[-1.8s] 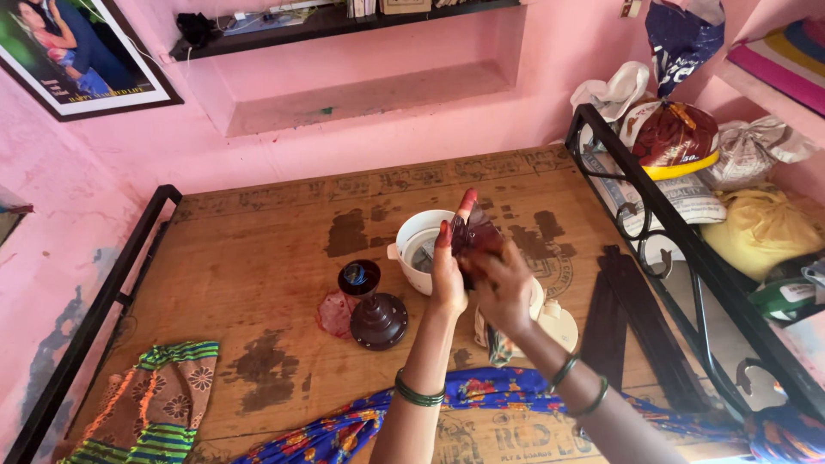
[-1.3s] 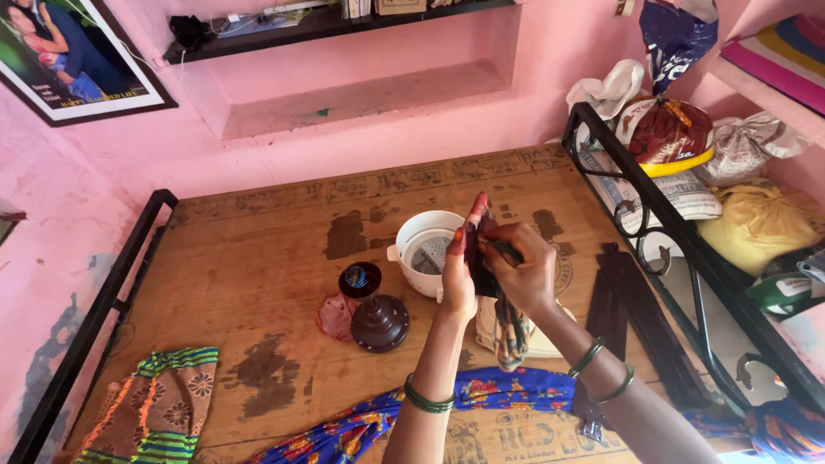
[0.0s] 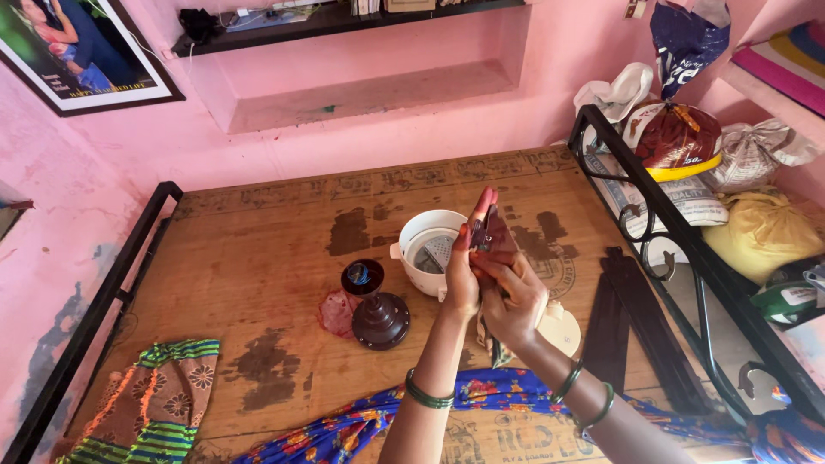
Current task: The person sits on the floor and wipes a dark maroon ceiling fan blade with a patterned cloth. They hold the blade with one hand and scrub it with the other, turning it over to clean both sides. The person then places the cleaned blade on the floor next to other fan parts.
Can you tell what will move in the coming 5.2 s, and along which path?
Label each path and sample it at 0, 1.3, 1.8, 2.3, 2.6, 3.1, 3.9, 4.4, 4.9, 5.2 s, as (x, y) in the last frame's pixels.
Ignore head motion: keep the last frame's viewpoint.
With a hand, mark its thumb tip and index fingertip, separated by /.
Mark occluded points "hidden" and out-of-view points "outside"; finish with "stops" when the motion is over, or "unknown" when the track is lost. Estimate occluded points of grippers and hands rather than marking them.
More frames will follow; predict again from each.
dark maroon ceiling fan blade: (496, 240) (491, 265) (474, 258) (481, 265) (466, 243) (459, 259) (461, 254) (459, 273) (487, 276) (485, 274)
dark patterned wiping cloth: (495, 333) (448, 334) (467, 343) (520, 318) (507, 244) (478, 247) (458, 253) (466, 274) (455, 254) (432, 271)
left hand: (461, 227)/(487, 193) (420, 237)/(454, 211) (400, 232)/(442, 234) (442, 228)/(452, 214) (439, 221)/(457, 209) (427, 228)/(444, 207) (422, 232)/(438, 207) (399, 250)/(425, 224) stops
right hand: (489, 269)/(482, 257) (453, 282)/(458, 237) (457, 310)/(474, 263) (529, 293)/(515, 272) (557, 220)/(548, 203) (469, 245)/(475, 235) (465, 233)/(473, 220) (470, 257)/(471, 236) (456, 253)/(467, 229) (443, 259)/(445, 233)

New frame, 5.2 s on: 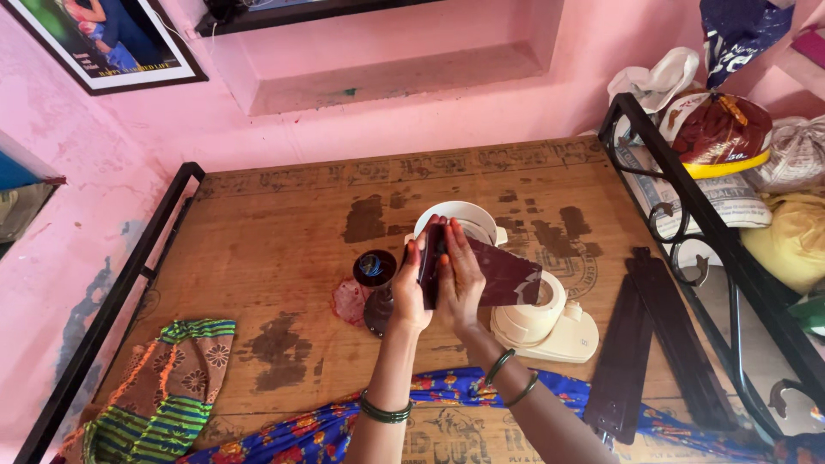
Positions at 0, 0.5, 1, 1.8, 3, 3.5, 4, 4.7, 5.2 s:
dark maroon ceiling fan blade: (491, 271) (475, 280) (476, 254) (432, 252) (413, 270) (409, 263) (402, 270) (438, 271) (408, 266)
dark patterned wiping cloth: (436, 264) (500, 272) (507, 264) (471, 283) (526, 294) (551, 274) (561, 281) (599, 305) (586, 317)
left hand: (408, 243)/(436, 220) (409, 256)/(440, 231) (382, 271)/(410, 205) (406, 274)/(442, 247) (375, 286)/(408, 254) (361, 283)/(391, 244) (357, 291)/(390, 250) (305, 260)/(350, 241) (348, 263)/(359, 241)
right hand: (448, 252)/(452, 225) (503, 259)/(501, 249) (510, 222)/(519, 244) (481, 274)/(492, 239) (544, 272)/(551, 246) (549, 269)/(566, 244) (575, 255)/(591, 235) (580, 283)/(586, 276) (585, 290)/(592, 283)

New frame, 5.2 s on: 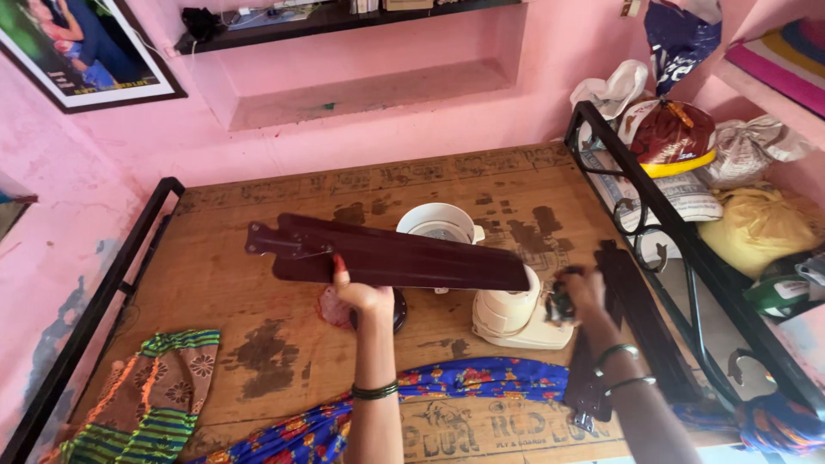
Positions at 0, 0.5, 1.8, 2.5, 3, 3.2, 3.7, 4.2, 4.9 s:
dark maroon ceiling fan blade: (393, 259) (440, 258) (446, 261) (472, 258) (476, 267) (460, 263) (475, 266) (450, 278) (472, 270)
dark patterned wiping cloth: (561, 299) (484, 310) (452, 306) (427, 267) (437, 261) (409, 270) (417, 266) (453, 269) (427, 258)
left hand: (336, 258)/(346, 238) (418, 267)/(414, 256) (385, 252)/(404, 217) (410, 254)/(417, 218) (388, 253)/(413, 224) (380, 256)/(408, 223) (396, 253)/(419, 226) (390, 269)/(406, 237) (402, 261)/(410, 230)
right hand: (558, 274)/(564, 268) (487, 276)/(481, 278) (459, 260)/(455, 253) (429, 264)/(432, 238) (441, 246)/(439, 228) (414, 273)/(415, 247) (426, 254)/(428, 230) (459, 259)/(457, 244) (429, 264)/(429, 241)

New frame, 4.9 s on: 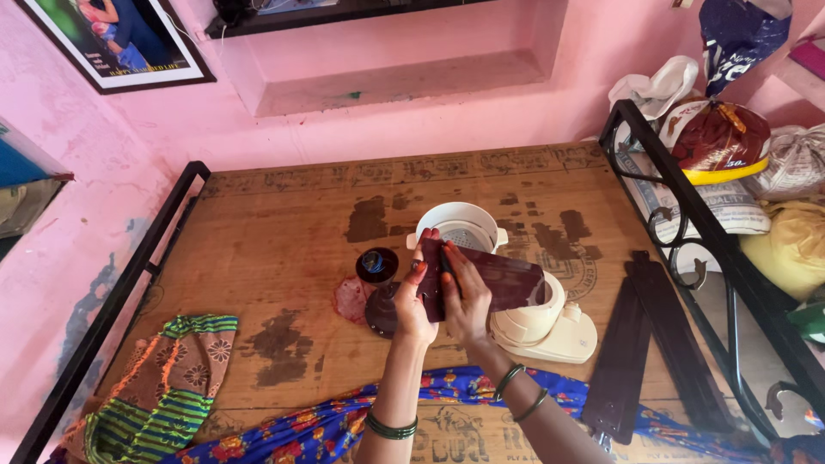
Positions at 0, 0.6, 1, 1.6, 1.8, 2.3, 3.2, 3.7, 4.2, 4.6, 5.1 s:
dark maroon ceiling fan blade: (491, 280) (474, 290) (475, 272) (468, 282) (453, 269) (450, 278) (469, 279) (456, 273) (462, 265) (464, 274) (465, 272)
dark patterned wiping cloth: (445, 264) (502, 281) (515, 284) (513, 279) (470, 273) (543, 272) (493, 270) (598, 279) (506, 264) (449, 267) (529, 301)
left hand: (419, 266)/(429, 233) (421, 281)/(438, 241) (425, 334)/(448, 234) (481, 300)/(488, 284) (443, 285)/(471, 266) (411, 295)/(448, 264) (418, 286)/(454, 262) (401, 283)/(435, 256) (407, 279)/(441, 248) (433, 286)/(467, 261) (462, 298)/(479, 282)
right hand: (446, 271)/(448, 246) (498, 254)/(498, 255) (501, 224)/(507, 240) (498, 222)/(503, 222) (476, 247)/(481, 229) (557, 246)/(555, 224) (495, 247)/(502, 248) (621, 242)/(620, 250) (503, 275)/(511, 246) (458, 271)/(455, 238) (520, 234)/(528, 248)

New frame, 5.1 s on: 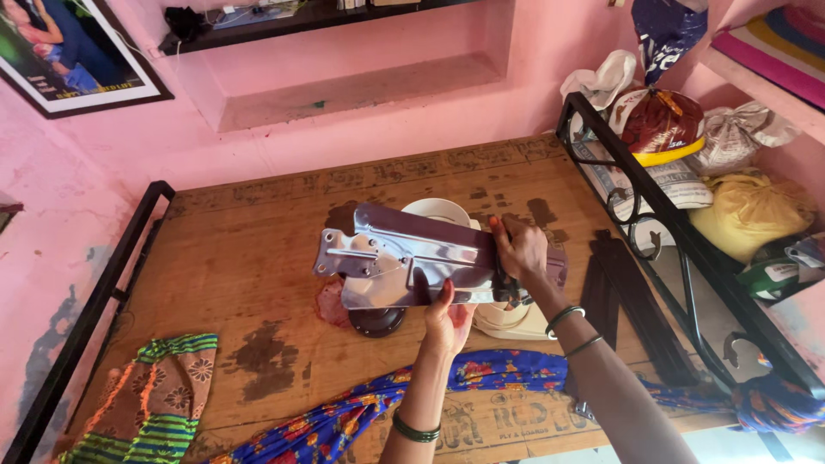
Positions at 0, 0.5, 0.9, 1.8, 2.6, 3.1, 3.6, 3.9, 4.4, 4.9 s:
dark maroon ceiling fan blade: (445, 260) (441, 263) (452, 274) (449, 255) (473, 250) (460, 253) (470, 258) (458, 257) (484, 240) (491, 245)
dark patterned wiping cloth: (507, 281) (496, 283) (491, 288) (463, 245) (425, 257) (423, 288) (418, 275) (431, 284) (464, 288) (486, 277)
left hand: (444, 285)/(458, 268) (352, 284)/(372, 251) (393, 273)/(403, 245) (432, 258)/(427, 223) (405, 236)/(418, 205) (404, 232)/(435, 202) (389, 245)/(422, 213) (398, 241)/(421, 213) (461, 211)/(469, 218) (482, 201)/(486, 205)
right hand: (492, 219)/(501, 232) (475, 226)/(480, 239) (479, 237)/(480, 243) (459, 227)/(465, 223) (428, 254)/(429, 238) (422, 279)/(412, 270) (428, 265)/(420, 250) (444, 289)/(431, 281) (463, 270)/(468, 255) (469, 279)/(477, 266)

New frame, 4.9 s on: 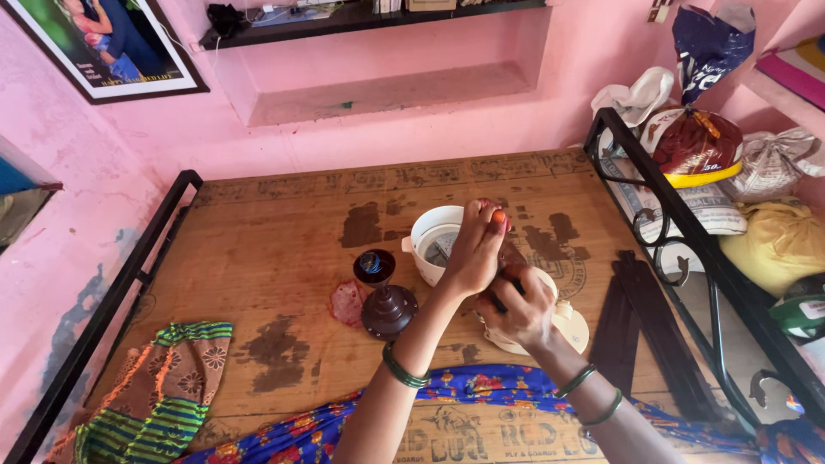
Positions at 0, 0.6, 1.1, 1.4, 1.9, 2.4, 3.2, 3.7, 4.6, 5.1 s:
dark maroon ceiling fan blade: (507, 260) (511, 259) (506, 246) (499, 246) (487, 240) (481, 244) (467, 255) (449, 262) (410, 262) (423, 263)
dark patterned wiping cloth: (500, 294) (506, 304) (522, 296) (513, 275) (497, 264) (497, 272) (533, 292) (538, 286) (536, 279) (492, 295)
left hand: (501, 215)/(504, 219) (511, 216)/(516, 227) (507, 263)/(483, 184) (505, 268)/(460, 186) (495, 243)/(470, 199) (477, 243)/(484, 230) (371, 244)/(385, 234) (356, 236)/(348, 238) (459, 286)/(448, 265) (454, 285)/(461, 276)
right hand: (482, 294)/(491, 281) (498, 291)/(500, 278) (554, 257)/(535, 245) (511, 235)/(494, 224) (497, 205)/(492, 201) (506, 216)/(499, 212) (540, 237)/(543, 251) (561, 239)/(560, 261) (573, 223)/(575, 229) (483, 240)/(492, 245)

